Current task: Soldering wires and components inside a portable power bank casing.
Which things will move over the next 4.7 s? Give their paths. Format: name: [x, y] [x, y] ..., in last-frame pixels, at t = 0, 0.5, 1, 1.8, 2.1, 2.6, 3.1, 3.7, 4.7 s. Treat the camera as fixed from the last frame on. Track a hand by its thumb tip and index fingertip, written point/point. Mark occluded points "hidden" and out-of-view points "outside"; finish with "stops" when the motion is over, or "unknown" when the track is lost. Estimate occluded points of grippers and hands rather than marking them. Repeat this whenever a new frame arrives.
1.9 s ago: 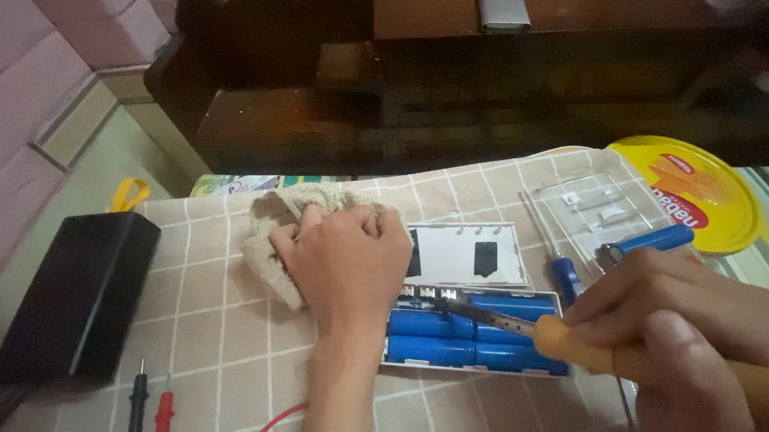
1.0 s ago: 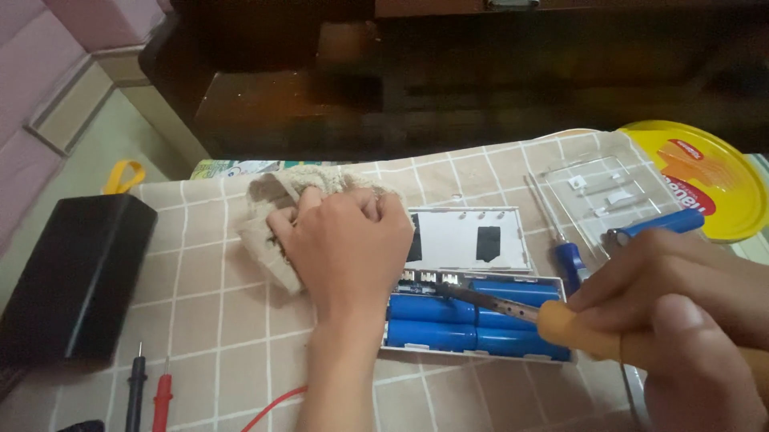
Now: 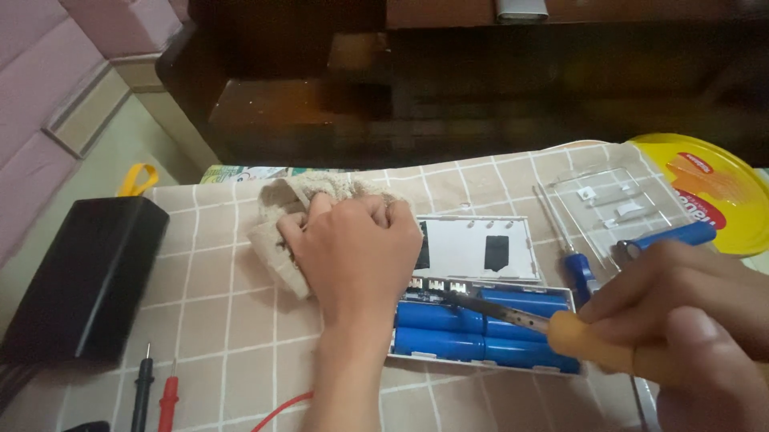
soldering iron with yellow handle: [571, 334] [616, 344] [632, 364] [576, 336] [572, 338] [569, 343] [578, 341] [566, 345] [566, 344]
right hand: [661, 280]/[606, 353] [626, 350]/[657, 339] [634, 368]/[681, 364] [599, 331]/[608, 347] [583, 343]/[602, 351] [643, 306]/[600, 368] [610, 327]/[611, 359] [596, 324]/[596, 369] [626, 313]/[597, 368]

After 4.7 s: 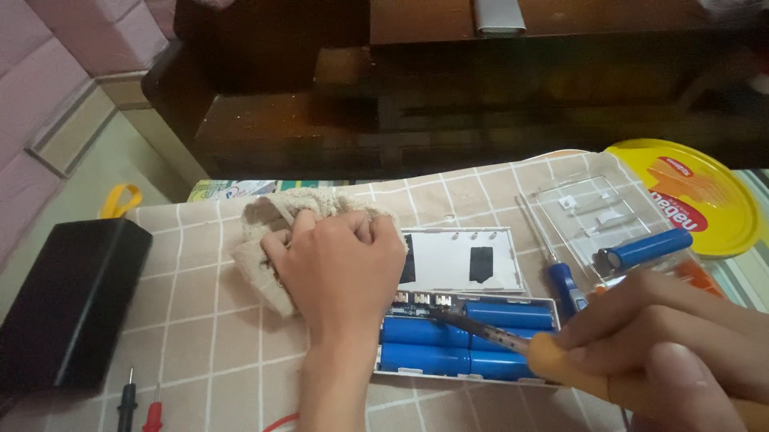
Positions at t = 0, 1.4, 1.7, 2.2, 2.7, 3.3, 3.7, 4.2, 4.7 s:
soldering iron with yellow handle: [550, 356] [553, 355] [551, 359] [582, 345] [575, 350] [573, 355] [577, 351] [569, 353] [567, 353]
right hand: [608, 324]/[582, 380] [565, 365]/[586, 372] [626, 321]/[575, 382] [576, 371]/[625, 372] [636, 318]/[609, 370] [649, 308]/[604, 378] [609, 327]/[608, 365] [582, 353]/[597, 374] [643, 303]/[595, 378]

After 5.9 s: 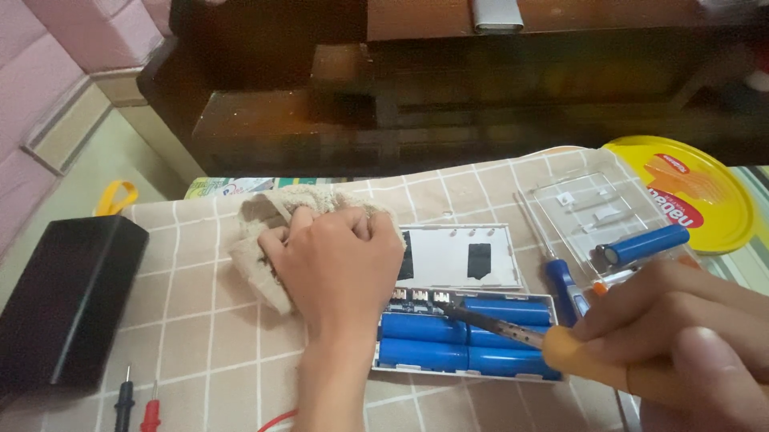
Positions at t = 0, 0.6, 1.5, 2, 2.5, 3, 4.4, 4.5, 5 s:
right hand: [593, 345]/[598, 373] [592, 337]/[598, 374] [600, 315]/[594, 368] [567, 348]/[601, 369] [572, 326]/[605, 372] [582, 346]/[605, 373] [572, 330]/[596, 371] [585, 317]/[594, 372] [595, 323]/[597, 371]

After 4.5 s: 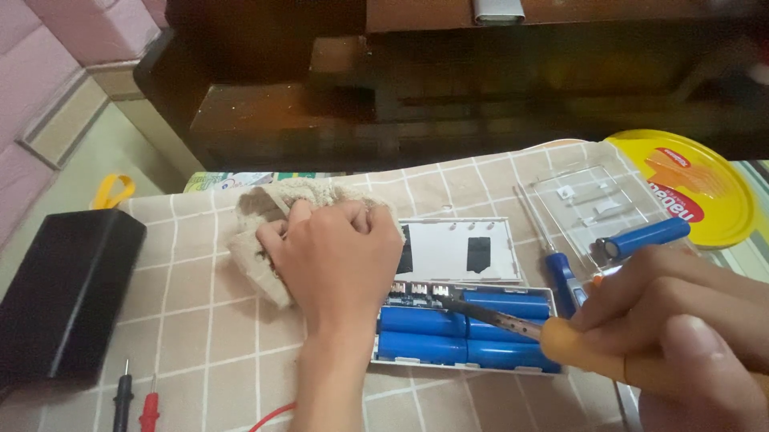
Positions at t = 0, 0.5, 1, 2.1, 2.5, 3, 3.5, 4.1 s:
right hand: [585, 311]/[594, 367] [595, 317]/[597, 366] [628, 290]/[597, 369] [579, 327]/[621, 351] [569, 327]/[615, 350] [562, 337]/[613, 356] [570, 334]/[615, 353] [564, 342]/[603, 356]

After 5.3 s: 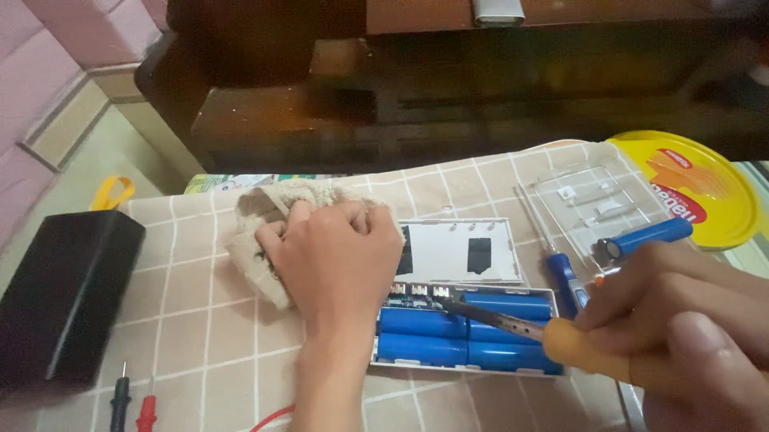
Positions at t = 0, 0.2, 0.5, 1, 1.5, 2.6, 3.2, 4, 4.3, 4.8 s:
right hand: [605, 312]/[610, 366] [588, 322]/[614, 365] [566, 341]/[608, 362] [580, 319]/[613, 363] [602, 296]/[609, 362] [578, 316]/[607, 362] [568, 331]/[616, 352] [599, 304]/[612, 366] [592, 313]/[610, 364] [560, 342]/[610, 359]

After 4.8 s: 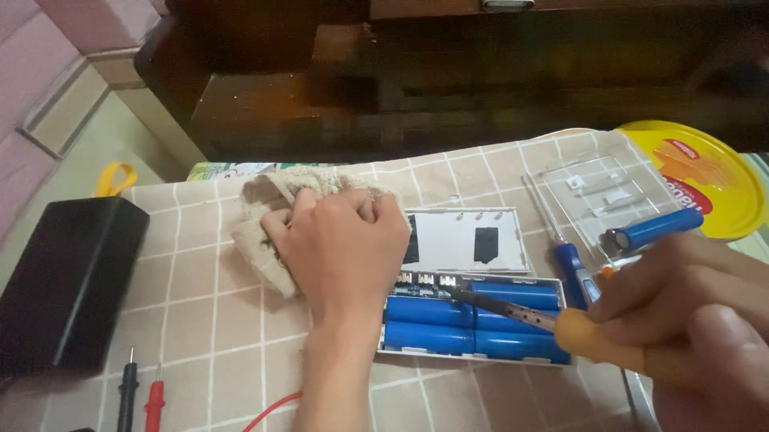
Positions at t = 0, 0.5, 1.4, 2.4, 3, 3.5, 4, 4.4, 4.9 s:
right hand: [566, 331]/[617, 348] [567, 317]/[623, 347] [586, 293]/[628, 340] [569, 311]/[622, 346] [655, 260]/[625, 344] [589, 314]/[634, 333] [618, 275]/[622, 339] [611, 278]/[625, 338] [573, 301]/[627, 343]

